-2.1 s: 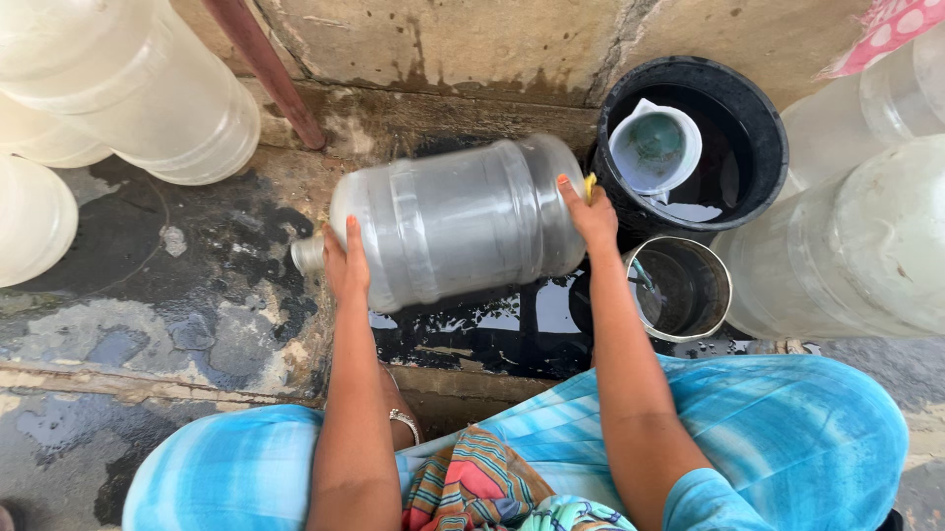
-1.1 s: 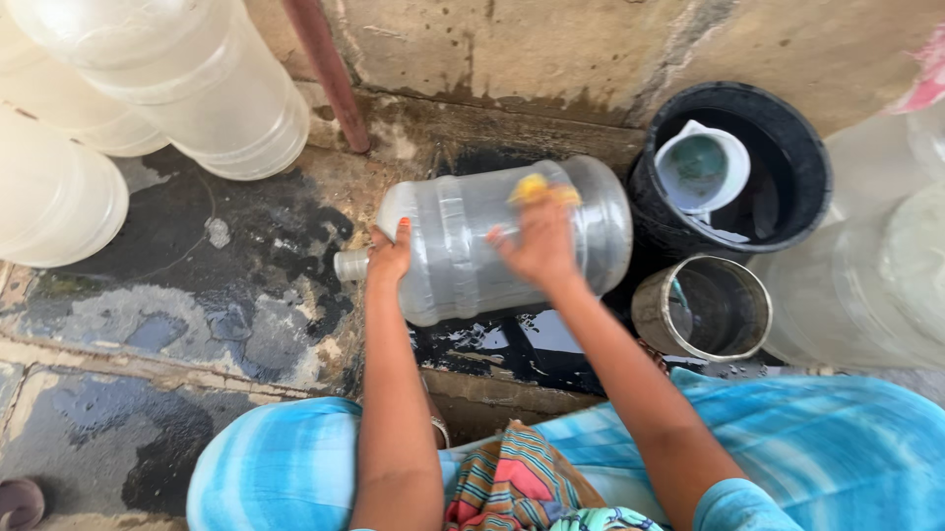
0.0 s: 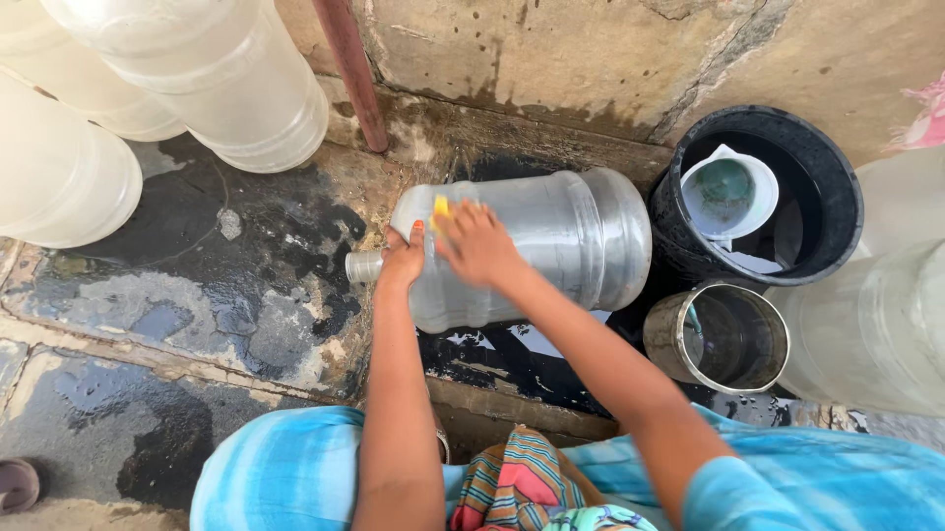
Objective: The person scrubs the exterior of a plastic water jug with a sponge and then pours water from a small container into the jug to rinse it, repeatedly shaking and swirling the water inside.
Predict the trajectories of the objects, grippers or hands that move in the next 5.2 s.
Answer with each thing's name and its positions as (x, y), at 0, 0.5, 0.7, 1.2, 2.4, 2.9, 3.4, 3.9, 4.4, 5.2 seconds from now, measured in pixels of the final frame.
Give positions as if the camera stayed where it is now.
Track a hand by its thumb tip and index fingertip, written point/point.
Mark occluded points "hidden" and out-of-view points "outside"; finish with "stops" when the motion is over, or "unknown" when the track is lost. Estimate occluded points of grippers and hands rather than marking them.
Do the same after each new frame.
yellow sponge: (443, 214) (457, 257) (574, 192) (452, 277) (475, 240) (463, 252) (651, 216) (635, 199) (556, 213) (592, 242)
left hand: (419, 225)/(383, 227) (414, 217)/(379, 223) (412, 213)/(379, 220) (410, 207)/(379, 213) (417, 224)/(384, 204) (423, 213)/(391, 194) (391, 245)/(377, 232) (419, 229)/(403, 203) (425, 215)/(409, 193) (418, 207)/(402, 185)
right hand: (438, 246)/(439, 214) (452, 304)/(447, 260) (543, 226)/(581, 183) (436, 334)/(442, 280) (454, 294)/(469, 241) (431, 317)/(453, 267) (609, 235)/(656, 216) (585, 200)/(646, 188) (526, 255)/(558, 215) (560, 273)/(590, 243)

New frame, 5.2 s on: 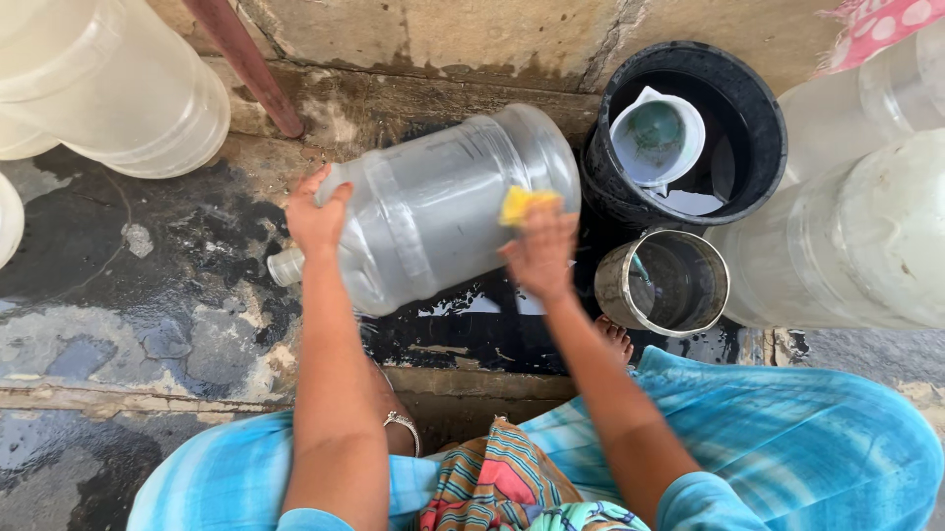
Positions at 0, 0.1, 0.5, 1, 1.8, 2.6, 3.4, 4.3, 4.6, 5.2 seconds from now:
clear plastic water jug: (439, 209) (431, 206) (431, 222) (443, 233) (434, 236) (408, 248) (387, 198) (411, 275) (408, 194) (413, 192)
yellow sponge: (529, 207) (572, 191) (574, 183) (367, 243) hidden hidden hidden hidden hidden hidden
left hand: (345, 191)/(325, 169) (328, 198)/(305, 168) (333, 221)/(291, 223) (335, 222)/(303, 220) (271, 222)/(272, 217) (269, 191)/(172, 87) outside (268, 208)/(229, 159) (112, 244)/(15, 185) (146, 264)/(19, 170)
right hand: (502, 242)/(525, 208) (542, 212)/(580, 182) (541, 184)/(572, 191) (357, 298)/(371, 244) (609, 174)/(587, 174) (596, 239)/(547, 224) (716, 186)/(690, 155) (562, 250)/(524, 246) (715, 187)/(694, 157) (698, 189)/(671, 159)

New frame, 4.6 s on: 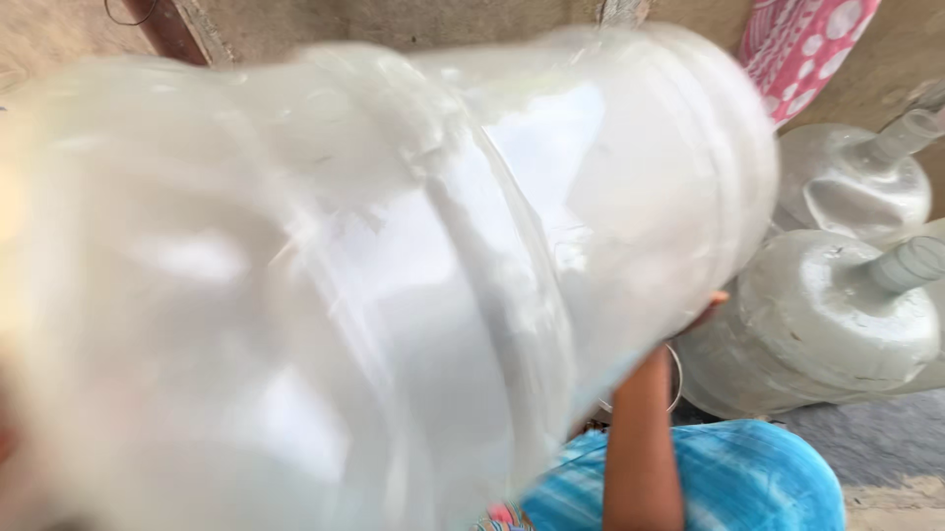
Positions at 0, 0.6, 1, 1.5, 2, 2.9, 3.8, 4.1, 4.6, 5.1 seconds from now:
clear plastic water jug: (399, 265) (401, 263) (369, 285) (401, 315) (388, 278) (366, 292) (404, 274) (398, 276) (385, 307) (340, 289)
left hand: (231, 280)/(196, 247) (252, 284)/(207, 236) (229, 290)/(178, 233) (325, 230)/(287, 181) (282, 263)/(242, 216) (119, 372)/(106, 257) (275, 258)/(247, 227) (214, 309)/(186, 260) (231, 280)/(221, 245) (123, 270)/(116, 243)
right hand: (630, 258)/(619, 240) (618, 260)/(603, 243) (641, 264)/(577, 250) (524, 316)/(510, 314) (556, 293)/(543, 280) (640, 275)/(568, 260) (572, 275)/(563, 270) (607, 271)/(592, 253) (551, 297)/(539, 283) (513, 287)/(504, 266)

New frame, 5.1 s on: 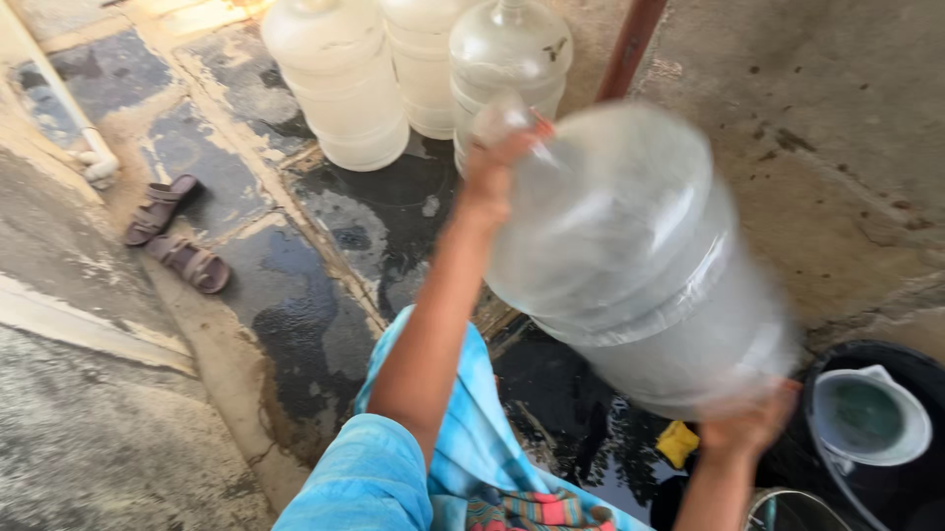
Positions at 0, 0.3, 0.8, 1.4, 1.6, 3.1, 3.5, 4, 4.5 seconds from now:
clear plastic water jug: (628, 258) (651, 241) (652, 275) (658, 291) (736, 300) (785, 346) (939, 299) (761, 372) (926, 287)
left hand: (537, 136)/(540, 115) (511, 173)/(507, 127) (611, 173)/(602, 141) (596, 183)/(581, 150) (555, 169)/(544, 119) (606, 214)/(592, 228) (619, 138)/(604, 147) (614, 238)/(594, 250) (585, 139)/(587, 150)
right hand: (767, 381)/(758, 355) (824, 408)/(808, 353) (786, 407)/(774, 380) (806, 439)/(787, 418) outside outside outside outside outside

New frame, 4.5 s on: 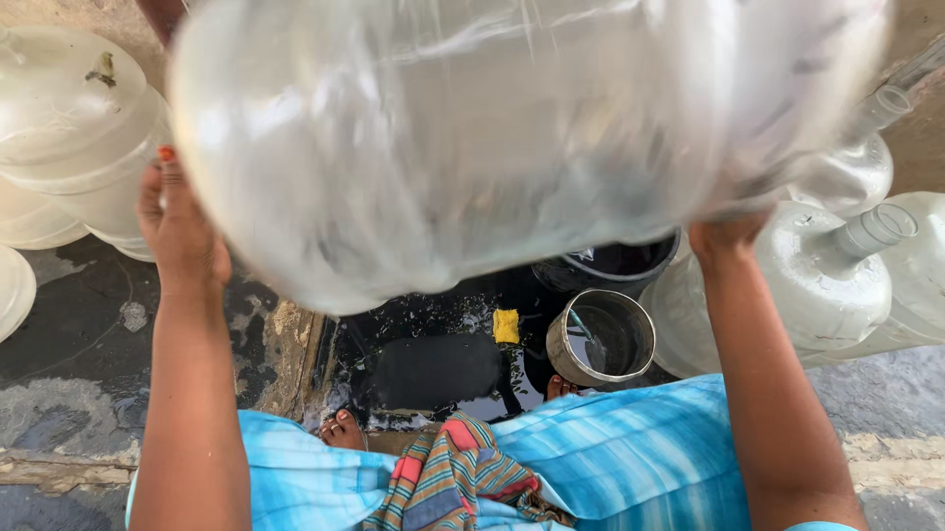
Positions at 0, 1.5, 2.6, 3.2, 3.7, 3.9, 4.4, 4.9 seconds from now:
clear plastic water jug: (509, 125) (458, 186) (527, 110) (471, 267) (514, 153) (475, 139) (482, 146) (467, 153)
left hand: (177, 165)/(197, 171) (216, 191)/(210, 188) (202, 169)/(194, 151) (279, 215)/(276, 271) (134, 163)/(141, 167) (127, 170)/(168, 176) (215, 184)/(196, 169) (205, 182)/(201, 199)
right hand: (755, 160)/(734, 115) (649, 183)/(645, 162) (774, 163)/(785, 114) (607, 211)/(611, 207) (728, 178)/(722, 141) (725, 171)/(705, 141) (719, 162)/(707, 129) (714, 162)/(673, 145)

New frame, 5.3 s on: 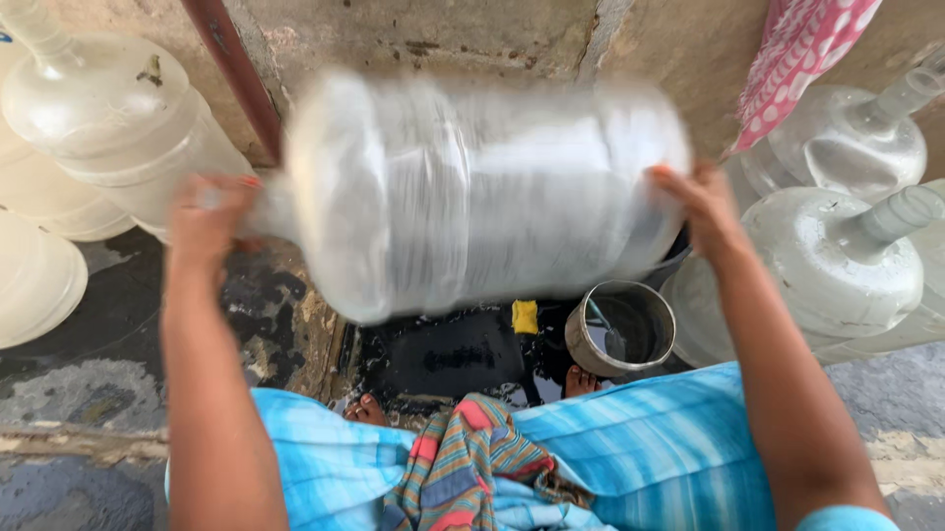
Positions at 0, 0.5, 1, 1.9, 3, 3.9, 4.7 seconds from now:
clear plastic water jug: (475, 195) (489, 138) (485, 181) (488, 250) (476, 144) (475, 237) (477, 265)
left hand: (242, 188)/(238, 192) (188, 167)/(196, 176) (254, 189)/(249, 181) (298, 222)/(292, 242) (217, 186)/(198, 167) (264, 211)/(259, 217) (285, 218)/(284, 262)
right hand: (656, 169)/(652, 158) (764, 150)/(710, 113) (676, 178)/(692, 135) (637, 183)/(633, 195) (708, 170)/(699, 150) (632, 188)/(623, 195) (625, 186)/(617, 208)

